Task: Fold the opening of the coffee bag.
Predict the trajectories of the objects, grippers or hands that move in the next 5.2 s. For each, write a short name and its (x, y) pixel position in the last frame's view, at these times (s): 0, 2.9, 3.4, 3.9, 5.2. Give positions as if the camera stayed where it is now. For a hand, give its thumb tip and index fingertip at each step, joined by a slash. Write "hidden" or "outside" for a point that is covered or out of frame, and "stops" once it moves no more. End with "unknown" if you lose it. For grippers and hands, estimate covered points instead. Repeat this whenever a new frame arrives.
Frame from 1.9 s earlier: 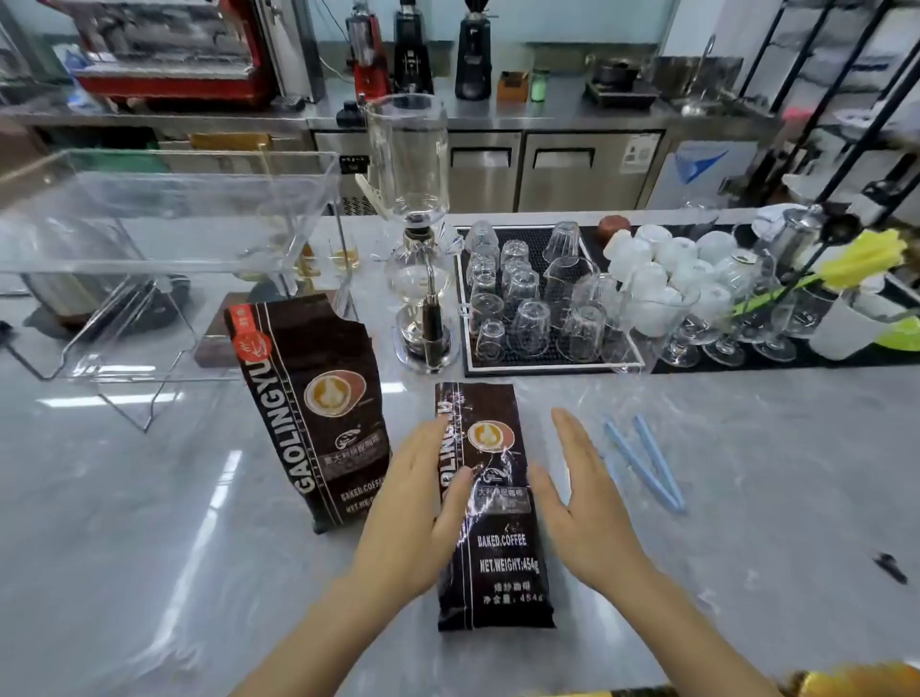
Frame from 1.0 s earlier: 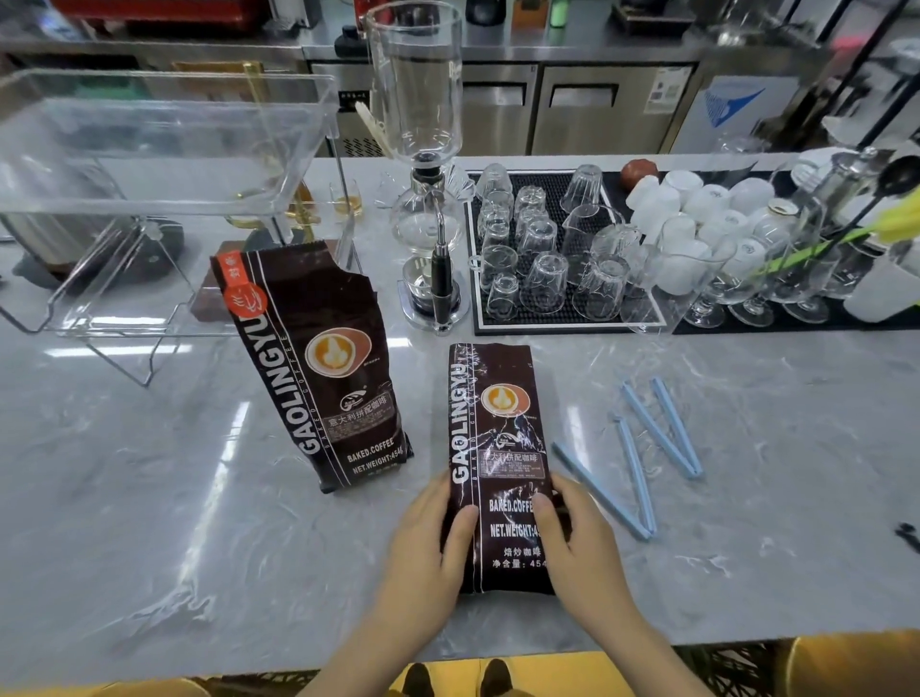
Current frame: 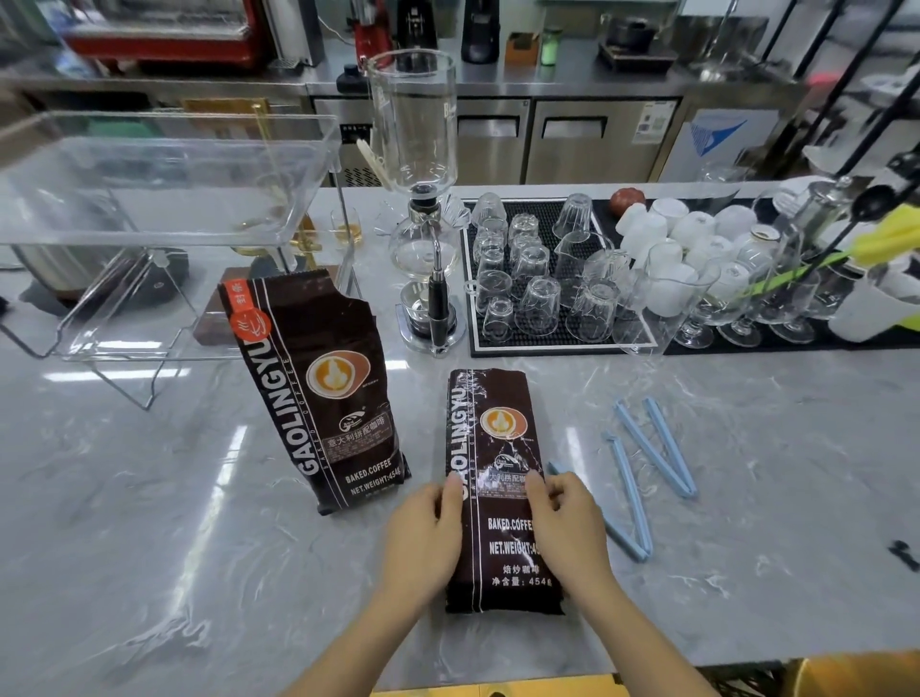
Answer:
dark brown coffee bag: (497, 489) (507, 460) (502, 466) (499, 441) (502, 421)
left hand: (458, 470)/(459, 518) (487, 460)/(496, 444) (494, 464)/(497, 438) (487, 445)/(491, 433) (492, 431)/(494, 415)
right hand: (529, 470)/(533, 500) (512, 464)/(510, 441) unknown

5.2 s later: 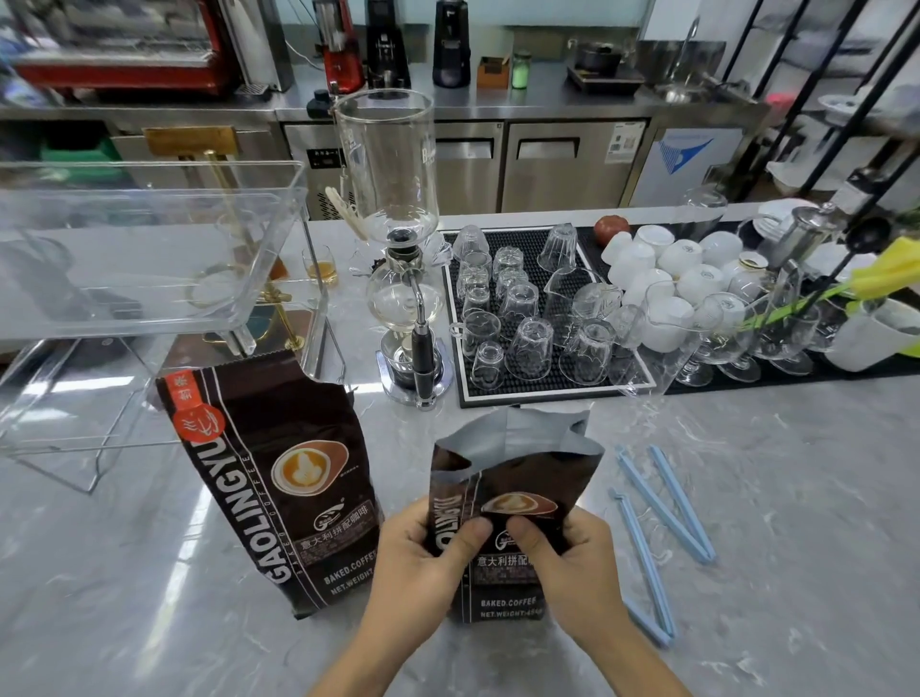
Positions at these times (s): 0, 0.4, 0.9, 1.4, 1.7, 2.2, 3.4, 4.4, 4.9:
dark brown coffee bag: (506, 517) (511, 530) (511, 525) (506, 530) (503, 538) (502, 544) (505, 546) (504, 555) (505, 559)
left hand: (493, 521)/(494, 502) (502, 536)/(505, 512) (482, 502)/(495, 512) (468, 509)/(483, 519) (483, 522)/(481, 492) (462, 495)/(457, 476) (437, 481)/(462, 467) (514, 496)/(497, 484) (498, 503)/(495, 503)
right hand: (505, 517)/(498, 505) (502, 541)/(497, 517) (508, 502)/(505, 508) (510, 512)/(499, 508) (512, 515)/(514, 493) (537, 505)/(530, 479) (557, 495)/(555, 475) (515, 497)/(518, 476) (520, 503)/(529, 510)

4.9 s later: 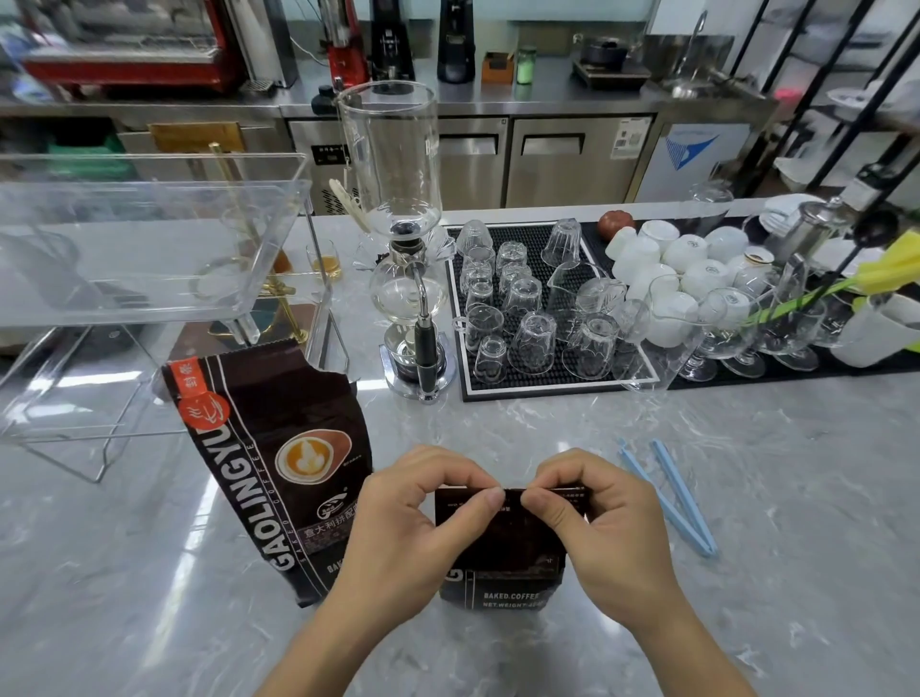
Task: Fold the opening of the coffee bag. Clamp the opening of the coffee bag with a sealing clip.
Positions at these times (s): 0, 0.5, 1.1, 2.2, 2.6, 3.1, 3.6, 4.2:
light blue sealing clip: (646, 564) (646, 564) (646, 564) (646, 564) (646, 564) (646, 564) (654, 568) (666, 481)
left hand: (498, 492)/(496, 492) (468, 503)/(458, 504) (475, 531)/(474, 513) (461, 521)/(480, 511) (464, 512)/(478, 506) (461, 504)/(475, 499) (470, 505)/(479, 499) (473, 503)/(476, 491)
right hand: (521, 493)/(530, 499) (534, 515)/(556, 510) (529, 535)/(522, 517) (552, 531)/(538, 503) (555, 516)/(538, 487) (655, 566)/(656, 538) (619, 612)/(637, 592) (669, 539)/(675, 524)

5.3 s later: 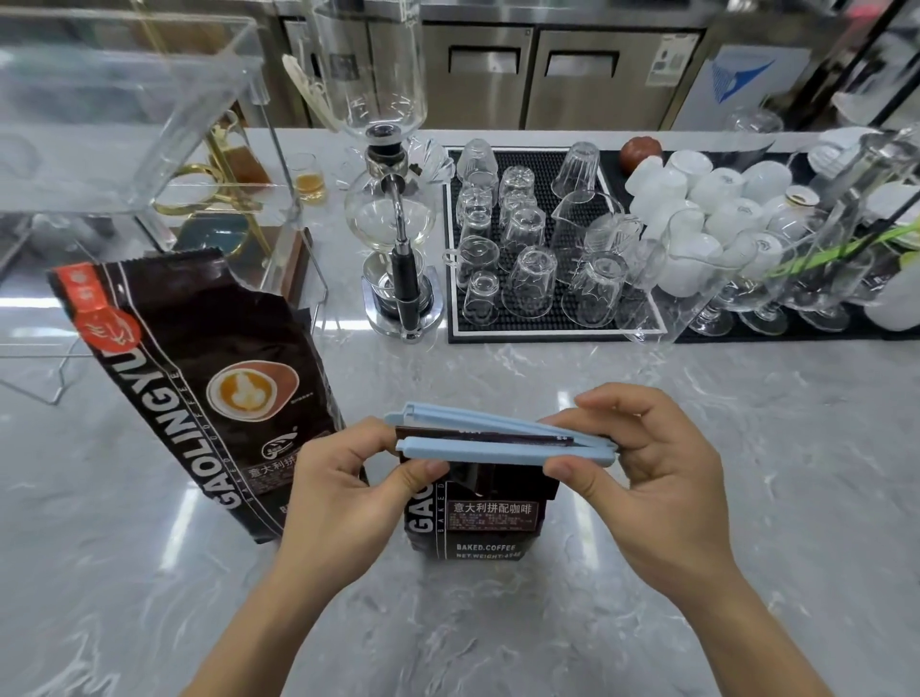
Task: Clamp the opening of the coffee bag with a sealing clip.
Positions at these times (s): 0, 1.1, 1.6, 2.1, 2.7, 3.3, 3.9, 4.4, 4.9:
dark brown coffee bag: (479, 496) (474, 502) (466, 513) (466, 513) (467, 509) (476, 515) stops
light blue sealing clip: (500, 438) (477, 451) (470, 460) (471, 459) (473, 455) (473, 470) (477, 463) (479, 468) (483, 472)
left hand: (447, 456)/(445, 428) (450, 474)/(447, 443) (416, 467)/(415, 433) (416, 462)/(413, 433) (428, 458)/(419, 438) (469, 475)/(452, 444) (474, 478)/(455, 439) (449, 490)/(439, 462) (439, 507)/(429, 469)
right hand: (550, 458)/(579, 402) (529, 460)/(559, 419) (533, 472)/(563, 427) (529, 465)/(565, 435) (523, 466)/(549, 418) (497, 477)/(495, 442) (497, 489)/(503, 443) (501, 495)/(501, 456) (502, 500)/(511, 453)

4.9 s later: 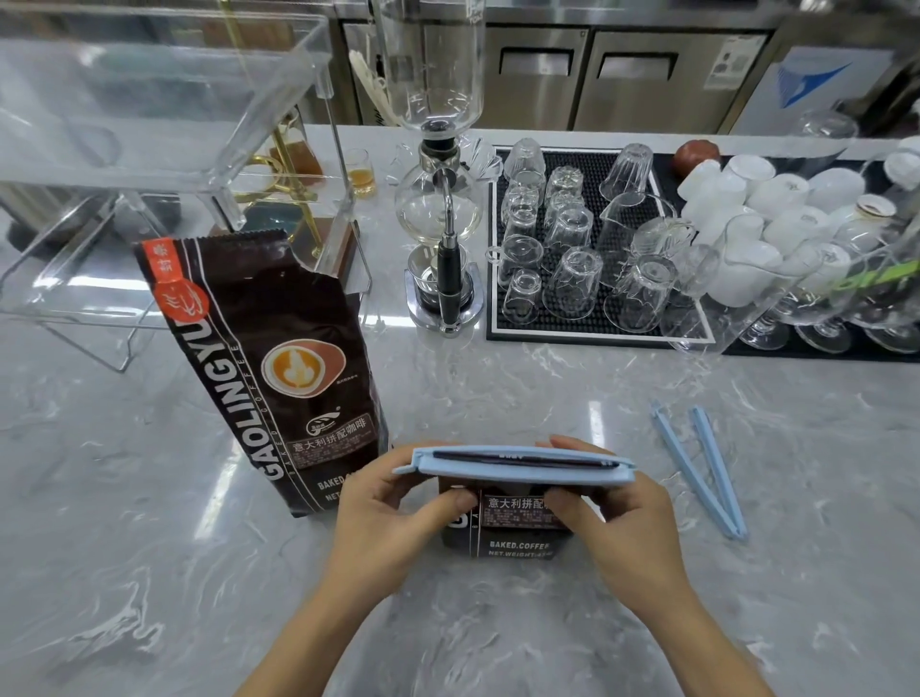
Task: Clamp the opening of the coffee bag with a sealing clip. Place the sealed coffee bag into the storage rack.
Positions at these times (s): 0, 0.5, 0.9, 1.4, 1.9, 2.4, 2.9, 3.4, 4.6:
dark brown coffee bag: (507, 507) (514, 500) (510, 488) (481, 493) (315, 508) (115, 486) (75, 409) (114, 369) (68, 267)
light blue sealing clip: (517, 466) (516, 454) (514, 430) (485, 433) (311, 441) (108, 404) (68, 288) (104, 243) (65, 161)
left hand: (471, 497)/(464, 459) (466, 545)/(449, 487) (460, 544)/(445, 485) (434, 556)/(395, 497) (250, 600)/(164, 568) (33, 594)/outside outside (46, 506)/outside outside
right hand: (534, 496)/(546, 450) (537, 553)/(559, 486) (534, 557)/(559, 489) (507, 568)/(533, 502) (343, 595)/(345, 521) (133, 591)/(65, 520) (69, 557)/outside (96, 499)/(75, 375) (41, 378)/(7, 268)

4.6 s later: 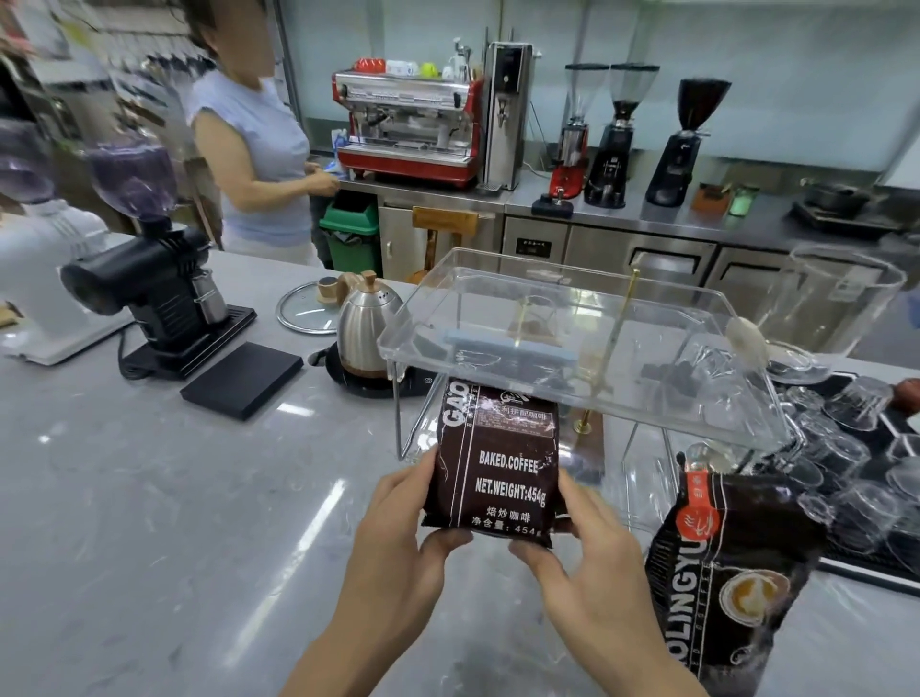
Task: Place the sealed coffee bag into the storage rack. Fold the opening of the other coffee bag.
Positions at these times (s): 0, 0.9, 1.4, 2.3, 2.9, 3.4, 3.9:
dark brown coffee bag: (497, 438) (494, 394) (492, 398) (490, 397) (480, 402) stops
left hand: (457, 532)/(463, 450) (441, 452)/(469, 393) (443, 447)/(476, 390) (467, 485)/(475, 444) (587, 614)/(588, 589) (667, 693)/(653, 648) outside/(675, 628)
right hand: (511, 545)/(533, 455) (496, 448)/(505, 419) (493, 446)/(505, 409) (509, 482)/(510, 446) (656, 637)/(662, 617) outside/(779, 648) outside/(750, 638)

